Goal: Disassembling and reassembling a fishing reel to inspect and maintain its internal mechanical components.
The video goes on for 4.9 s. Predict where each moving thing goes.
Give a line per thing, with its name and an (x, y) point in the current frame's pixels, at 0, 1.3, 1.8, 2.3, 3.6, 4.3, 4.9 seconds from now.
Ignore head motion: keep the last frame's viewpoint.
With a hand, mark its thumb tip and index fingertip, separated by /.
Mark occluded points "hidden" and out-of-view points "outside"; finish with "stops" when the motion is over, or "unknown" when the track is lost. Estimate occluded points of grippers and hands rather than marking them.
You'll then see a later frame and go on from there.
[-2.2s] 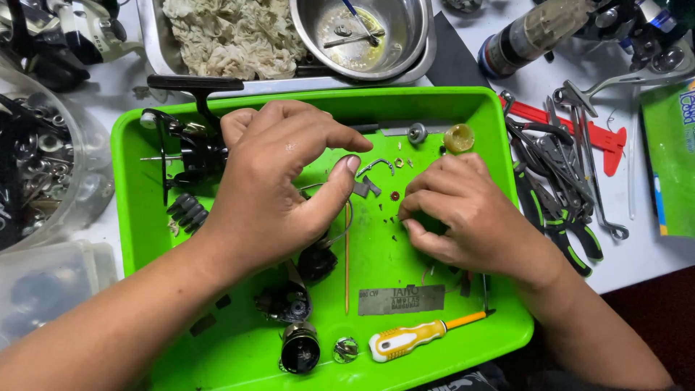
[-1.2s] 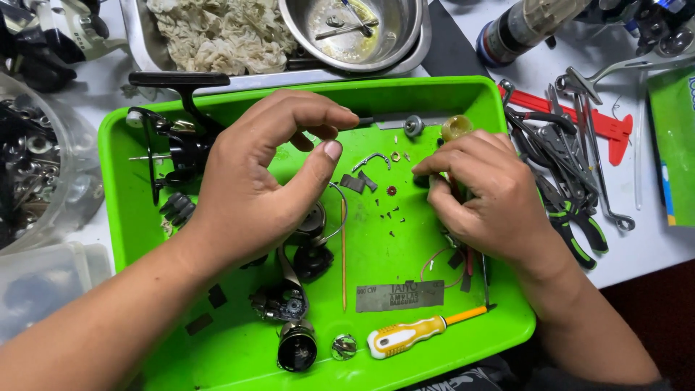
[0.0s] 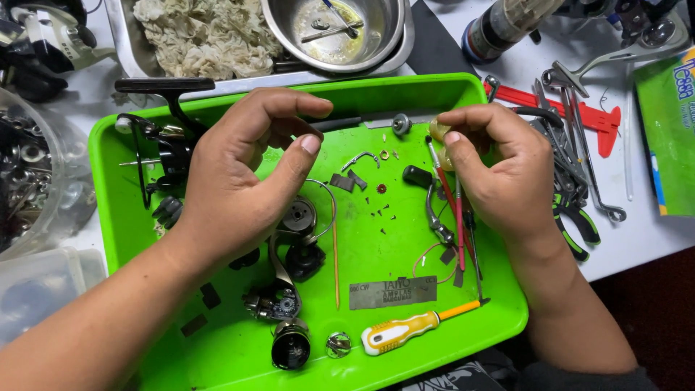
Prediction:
left hand: (311, 138)/(322, 110) (314, 141)/(326, 115) (312, 142)/(327, 115) (340, 170)/(353, 151) (373, 217)/(374, 210) (340, 177)/(360, 152) (330, 171)/(354, 148)
right hand: (451, 134)/(443, 122) (428, 159)/(426, 153) (378, 217)/(380, 211) (392, 203)/(396, 195) (386, 217)/(383, 208) (375, 225)/(380, 218) (384, 211)/(390, 207)

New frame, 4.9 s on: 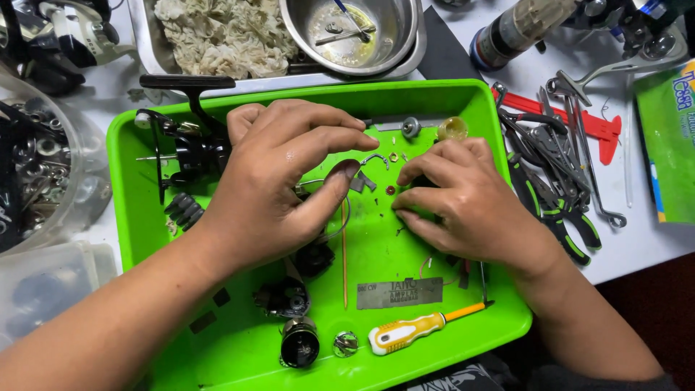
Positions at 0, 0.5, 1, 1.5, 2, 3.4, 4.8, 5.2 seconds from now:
metal reel body with foot: (286, 296) (286, 296) (286, 296) (286, 296) (270, 299) (378, 267) (316, 119) (313, 123)
reel crank handle with black knob: (434, 200) (434, 200) (434, 200) (434, 200) (434, 200) (434, 200) (434, 200) (430, 171)
left hand: (348, 169)/(372, 147) (346, 165)/(371, 145) (342, 173)/(371, 142) (265, 74)/(250, 41) (243, 88)/(247, 100) (256, 103)/(283, 73) (309, 141)/(301, 59) (304, 145)/(296, 70)
right hand: (394, 211)/(400, 207) (404, 192)/(405, 187) (399, 223)/(402, 208) (427, 210)/(430, 191) (272, 329)/(286, 294) (388, 293)/(366, 259) (456, 137)/(450, 104) (430, 181)/(411, 132)

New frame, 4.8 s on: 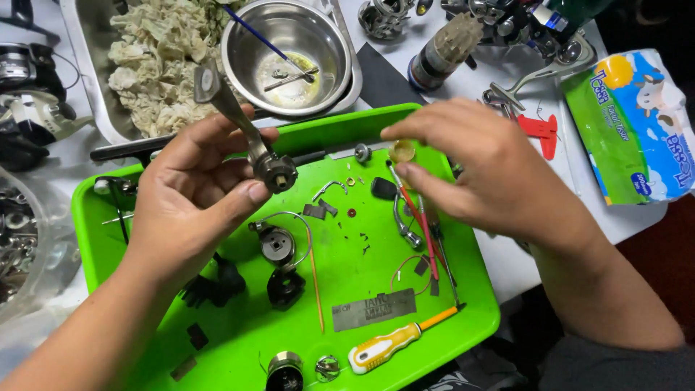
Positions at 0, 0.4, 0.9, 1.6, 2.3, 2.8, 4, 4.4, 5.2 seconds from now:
metal reel body with foot: (268, 165) (266, 169) (256, 167) (247, 162) (254, 165) (254, 164) (234, 167) (217, 152) (223, 152)
reel crank handle with black knob: (397, 215) (388, 193) (378, 280) (478, 205) (473, 196) (452, 272) (399, 274) stops
left hand: (262, 188)/(246, 116) (258, 192)/(243, 126) (250, 190)/(228, 120) (248, 189)/(222, 119) (253, 193)/(229, 120) (249, 189)/(229, 118) (232, 192)/(203, 128) (220, 178)/(182, 120) (224, 177)/(190, 121)
right hand: (395, 165)/(385, 138) (390, 202)/(365, 160) (388, 278)/(365, 257) (512, 199)/(542, 155) (508, 184)/(514, 151) (463, 273)/(463, 223) (438, 126)/(431, 106) (329, 36)/outside (324, 20)/outside

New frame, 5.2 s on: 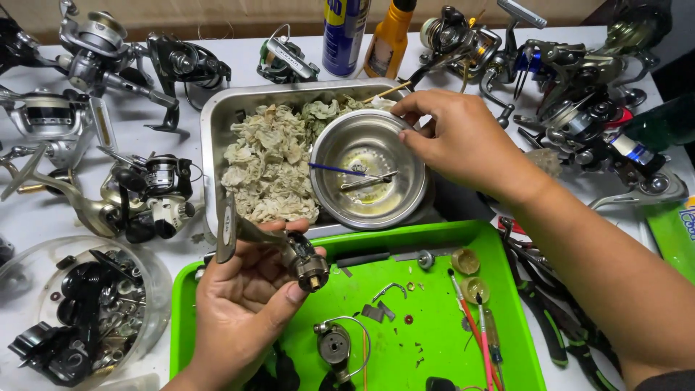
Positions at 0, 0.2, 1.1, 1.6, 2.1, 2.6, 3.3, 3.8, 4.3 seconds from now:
metal reel body with foot: (304, 261) (307, 263) (303, 260) (290, 254) (288, 264) (281, 270) (262, 261) (251, 263) (245, 255)
round steel bowl: (368, 168) (367, 170) (372, 135) (407, 68) (428, 55) (382, 140) (367, 161) (352, 183) (352, 183)
left hand: (302, 287)/(282, 231) (303, 287)/(283, 232) (298, 286)/(280, 229) (286, 280)/(266, 226) (282, 293)/(271, 233) (266, 303)/(265, 234) (253, 290)/(239, 229) (240, 293)/(227, 229) (235, 289)/(221, 223)
right hand: (403, 136)/(394, 114) (402, 137)/(392, 117) (408, 107)/(397, 92) (449, 52)/(441, 31) (472, 34)/(474, 26) (413, 106)/(401, 93) (300, 226)/(278, 184) (286, 144)/(291, 144) (285, 122)/(290, 116)

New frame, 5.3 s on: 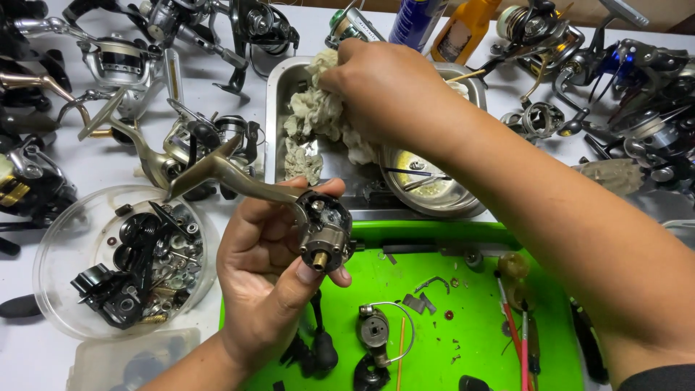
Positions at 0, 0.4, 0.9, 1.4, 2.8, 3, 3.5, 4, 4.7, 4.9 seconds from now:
metal reel body with foot: (324, 230) (323, 231) (315, 222) (315, 223) (316, 230) (315, 231) (319, 233) (319, 231) (273, 220) (274, 209)
wad of crumpled soiled tissues: (324, 114) (326, 93) (336, 122) (334, 123) (328, 101) (331, 90) (339, 82) (347, 78) (347, 120) (347, 120)
left hand: (316, 262)/(299, 193) (315, 264)/(298, 195) (306, 258)/(286, 187) (304, 262)/(285, 186) (308, 263)/(290, 194) (306, 267)/(291, 194) (311, 267)/(293, 195) (308, 267)/(291, 193) (262, 251)/(233, 179) (269, 230)/(240, 153)
right hand: (364, 101)/(347, 98) (307, 176)/(309, 178) (354, 113)/(315, 98) (352, 121)/(328, 108) (375, 121)/(354, 115) (352, 133)/(336, 134) (325, 176)/(329, 142) (319, 144)/(324, 145) (381, 86)/(360, 84) (433, 132)/(407, 111)

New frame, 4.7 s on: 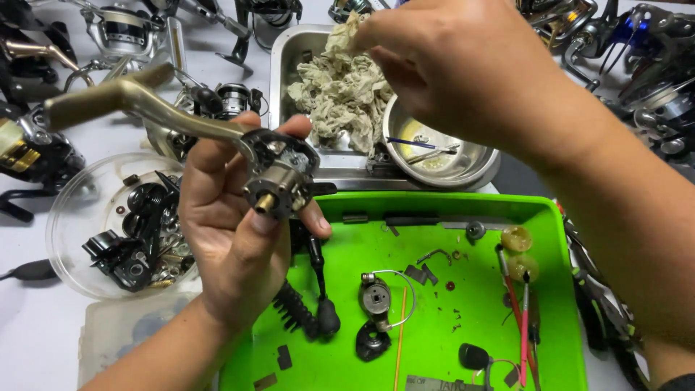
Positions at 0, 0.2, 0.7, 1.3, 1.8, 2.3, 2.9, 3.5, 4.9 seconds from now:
metal reel body with foot: (278, 172) (279, 154) (352, 137) (458, 349) (433, 375) outside (289, 376) outside outside
black spinning reel: (302, 223) (302, 223) (302, 223) (302, 223) (302, 223) (302, 223) (302, 223) (302, 223) (303, 243)
left hand: (267, 208)/(239, 139) (274, 189)/(246, 113) (338, 166)/(327, 96) (424, 349)/(428, 265) (400, 385)/(423, 291) (195, 238)/(180, 190) (103, 300)/(134, 257) (182, 272)/(217, 235) (88, 279)/(101, 230)
right hand: (386, 52)/(364, 50) (438, 97)/(412, 75) (534, 179)/(525, 171) (457, 382)/(475, 249) (414, 372)/(390, 289) outside/(290, 386) outside/(290, 375) (299, 217)/(285, 157) (298, 217)/(302, 210)

